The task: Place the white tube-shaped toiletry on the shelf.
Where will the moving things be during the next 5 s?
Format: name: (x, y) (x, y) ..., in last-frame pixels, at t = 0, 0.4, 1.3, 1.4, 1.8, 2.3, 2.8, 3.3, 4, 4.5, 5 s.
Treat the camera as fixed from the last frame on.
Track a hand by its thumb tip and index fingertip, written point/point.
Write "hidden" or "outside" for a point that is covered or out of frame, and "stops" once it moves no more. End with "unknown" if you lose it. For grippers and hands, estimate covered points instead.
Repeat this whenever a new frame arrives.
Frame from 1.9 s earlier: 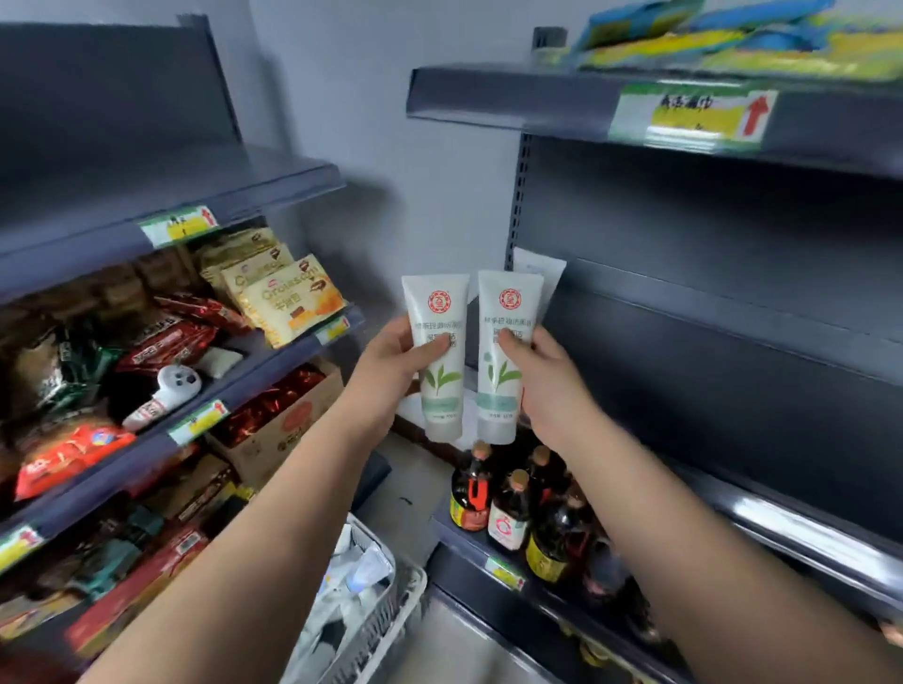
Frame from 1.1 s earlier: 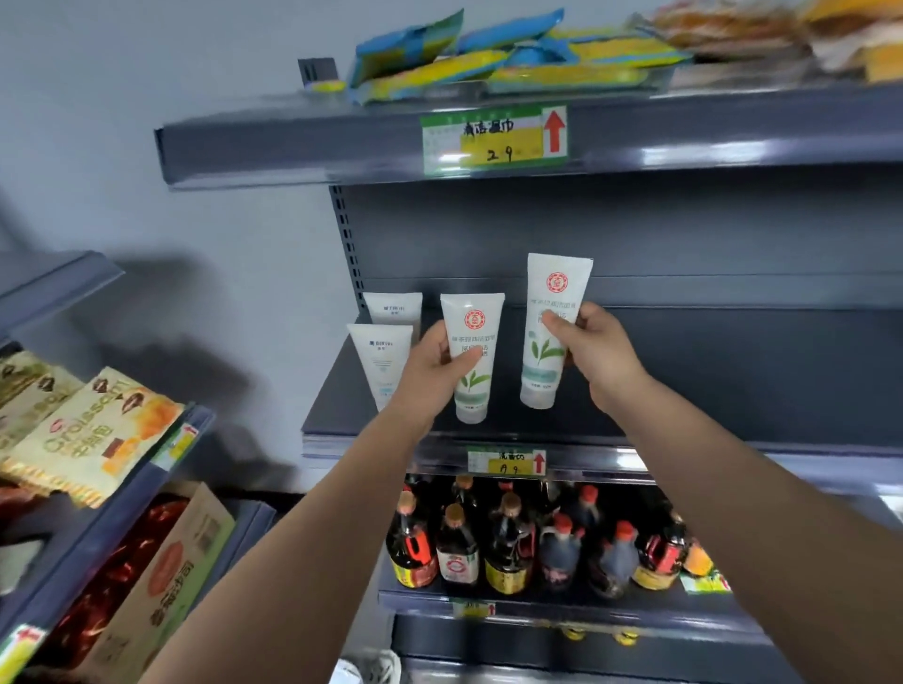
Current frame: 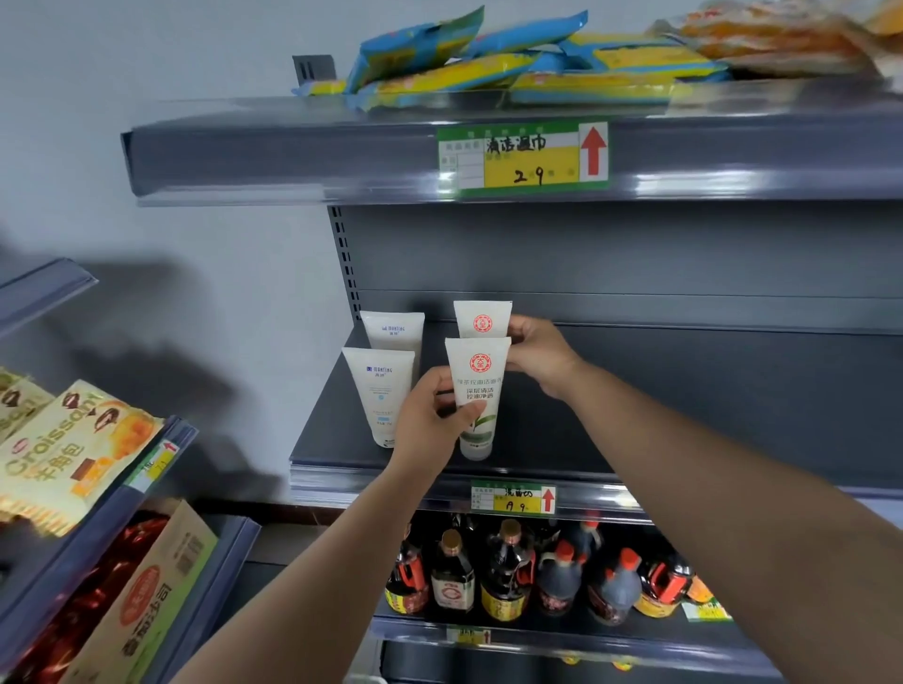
Nivea Men face wash tube: hidden hidden outside outside outside outside outside outside outside outside (78, 614)
left hand: (480, 399)/(468, 373) (476, 395)/(464, 369) (244, 617)/(215, 608) outside outside outside outside outside outside outside outside
right hand: (482, 354)/(479, 328) (476, 353)/(472, 327) (304, 583)/(287, 547) (256, 670)/(236, 630) outside outside outside outside outside outside (62, 580)/(47, 588)

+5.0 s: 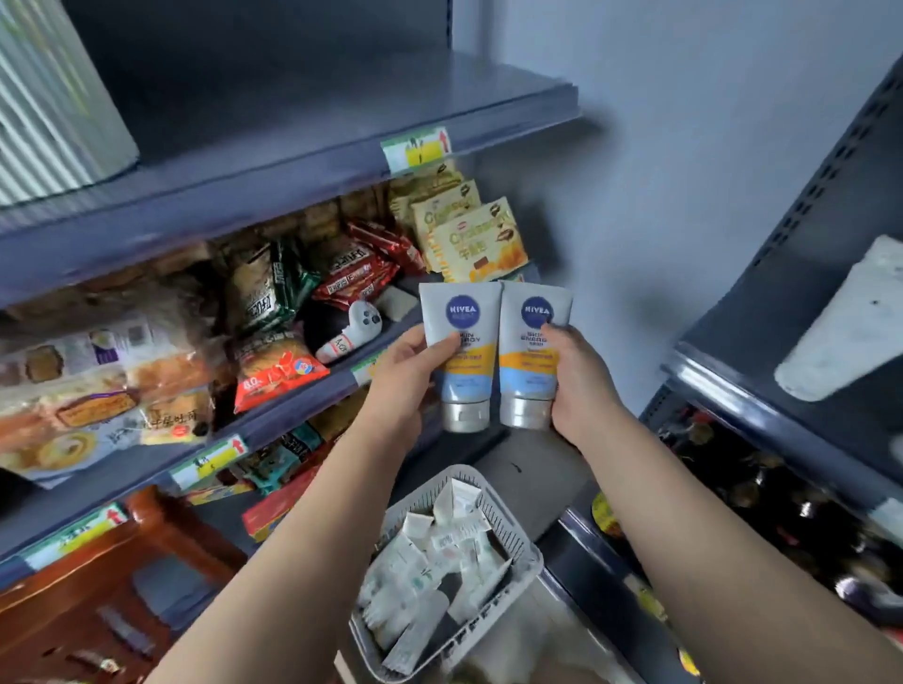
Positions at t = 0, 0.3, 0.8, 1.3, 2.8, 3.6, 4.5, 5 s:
Nivea Men face wash tube: (463, 354) (565, 335) outside outside hidden hidden hidden hidden
Nivea Men face wash tube: (532, 354) (661, 346) outside hidden hidden hidden hidden hidden
left hand: (461, 338)/(470, 325) (568, 316)/(579, 302) outside unknown
right hand: (535, 326)/(532, 325) (673, 312)/(678, 312) outside unknown

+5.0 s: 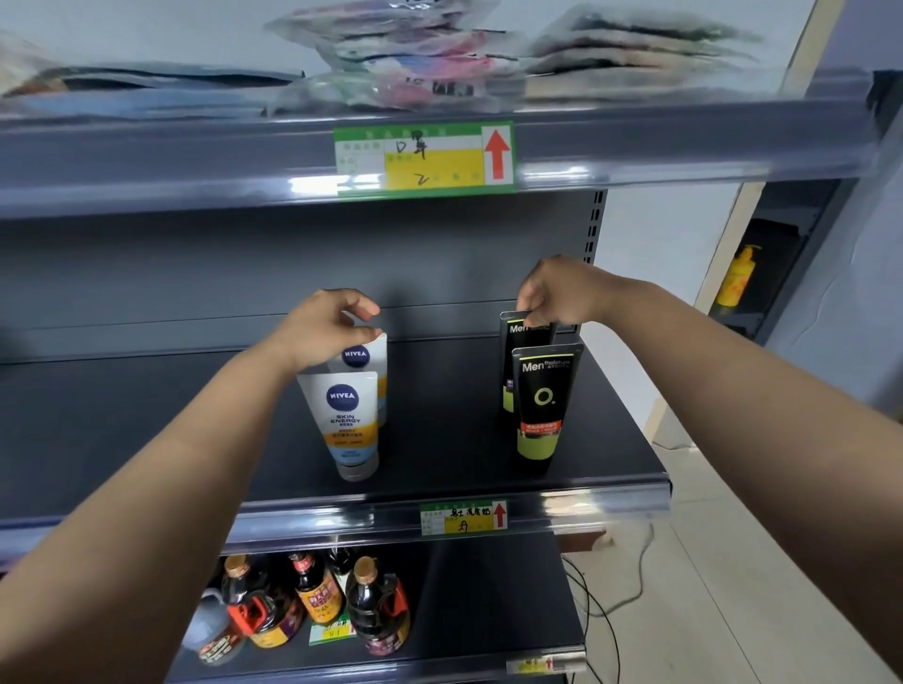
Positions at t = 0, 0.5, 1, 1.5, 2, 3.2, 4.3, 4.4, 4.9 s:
Nivea Men face wash tube: (360, 357) (360, 357) (357, 354) (416, 348) (408, 351) hidden hidden hidden hidden
Nivea Men face wash tube: (346, 423) (346, 423) (360, 422) (410, 418) (412, 421) hidden hidden hidden hidden
black men's face wash tube: (519, 353) (477, 345) (477, 345) (477, 345) (477, 345) hidden hidden hidden hidden
left hand: (381, 329)/(379, 313) (356, 352)/(360, 331) (353, 353)/(371, 341) (407, 343)/(423, 328) (407, 352)/(421, 330) outside outside outside outside
right hand: (526, 323)/(519, 310) (448, 299)/(440, 281) (363, 386)/(358, 379) (417, 384)/(412, 380) (414, 388)/(407, 379) outside outside outside outside

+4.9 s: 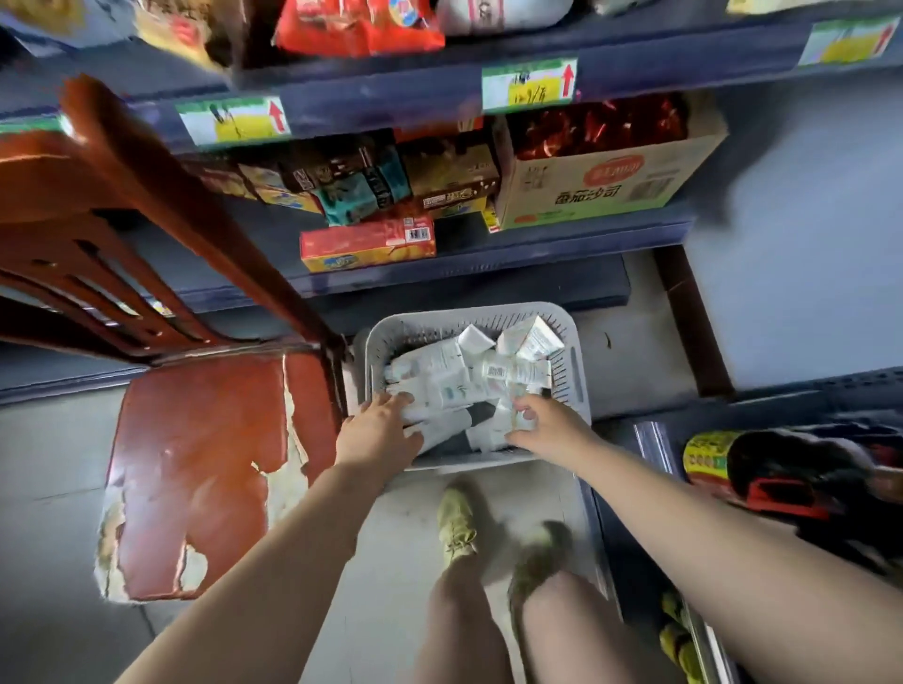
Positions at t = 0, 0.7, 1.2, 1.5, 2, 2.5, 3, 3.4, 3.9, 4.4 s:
white green-tea cleanser tube: (427, 361) (427, 361) (443, 357) (440, 367) (426, 376) (487, 199) hidden hidden hidden hidden
white green-tea cleanser tube: hidden (472, 393) (484, 399) (497, 367) (494, 350) (618, 199) hidden hidden hidden hidden
left hand: (415, 427)/(410, 389) (429, 372)/(422, 342) (448, 369)/(428, 352) (422, 354)/(427, 372) (437, 343)/(438, 359) (501, 137)/(516, 166) unknown
right hand: (504, 434)/(510, 401) (461, 385)/(468, 399) (480, 390)/(490, 402) (482, 375)/(496, 369) (491, 334)/(493, 333) (610, 159)/(617, 153) unknown

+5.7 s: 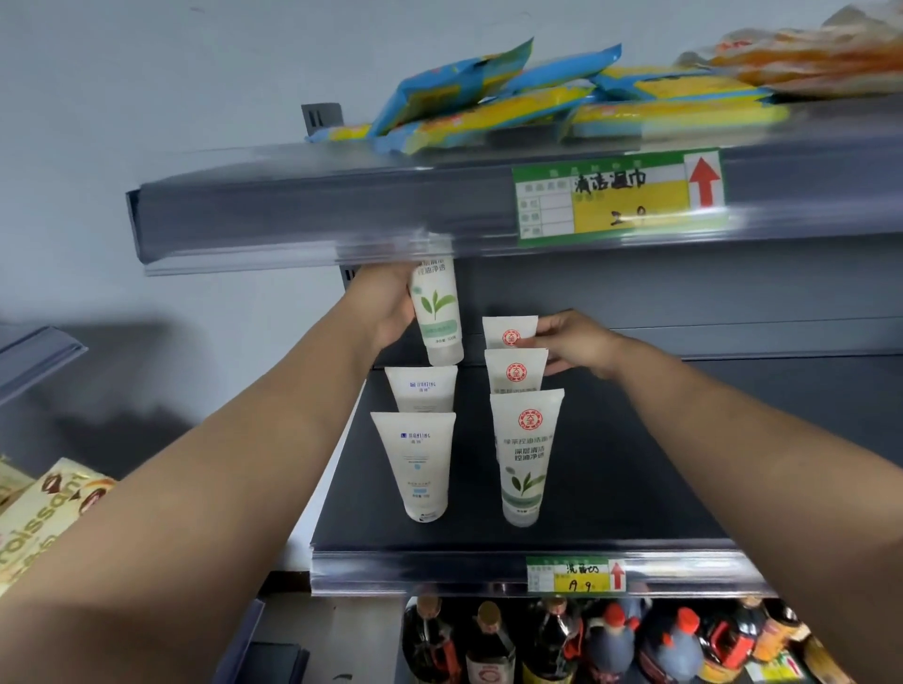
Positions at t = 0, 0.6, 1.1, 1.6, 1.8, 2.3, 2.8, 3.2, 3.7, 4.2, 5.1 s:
white green-tea cleanser tube: (436, 299) (444, 286) (496, 293) (505, 308) (504, 306) (504, 307) (504, 307) (504, 307) hidden hidden hidden
left hand: (432, 255)/(445, 246) (457, 247)/(449, 242) (500, 290)/(497, 282) (489, 306)/(489, 303) (488, 306)/(486, 302) (486, 282)/(478, 280) (384, 335)/(364, 305) (207, 621)/(130, 564) outside outside outside
right hand: (511, 344)/(504, 339) (545, 267)/(540, 263) (508, 260)/(508, 262) (525, 298)/(520, 301) (530, 293)/(516, 302) (528, 253)/(525, 255) (441, 321)/(422, 286) (278, 629)/(223, 545) outside outside outside

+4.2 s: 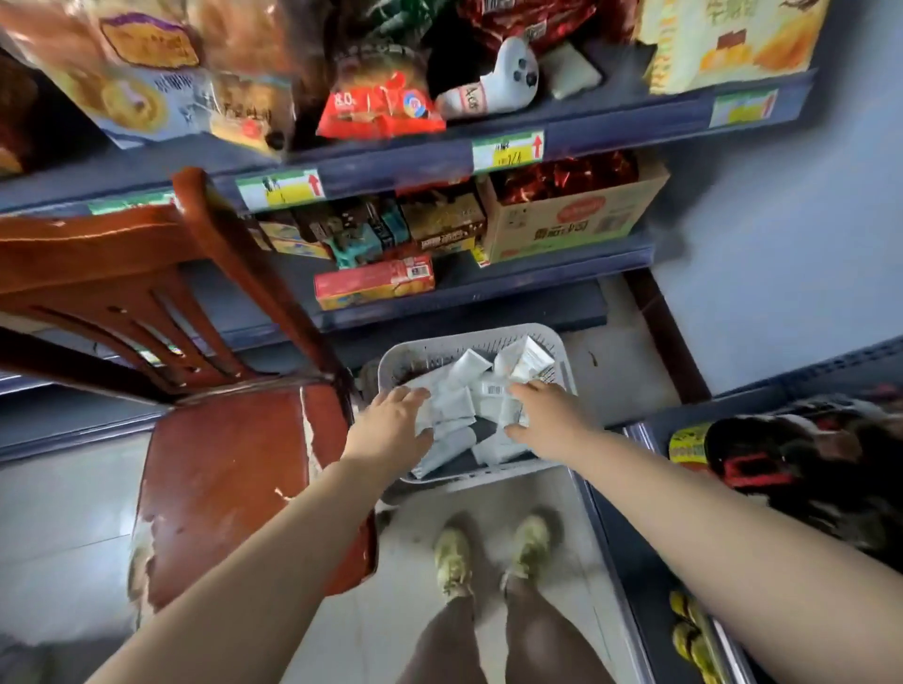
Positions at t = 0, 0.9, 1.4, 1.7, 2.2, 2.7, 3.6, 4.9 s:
white green-tea cleanser tube: (497, 389) (497, 389) (515, 390) (508, 362) (476, 386) (458, 379) (762, 36) hidden
white seaweed cleanser tube: hidden hidden (512, 395) (512, 395) (514, 389) (515, 384) outside hidden
left hand: (431, 422)/(427, 382) (470, 408)/(469, 387) (498, 394)/(507, 373) (502, 375)/(502, 374) (479, 386)/(486, 385) (462, 377)/(466, 380) (827, 12)/(816, 14) unknown
right hand: (503, 422)/(504, 383) (518, 406)/(527, 382) (527, 396)/(524, 384) (534, 385)/(534, 370) (503, 400)/(524, 391) (507, 388)/(509, 387) (886, 78)/(901, 35) unknown

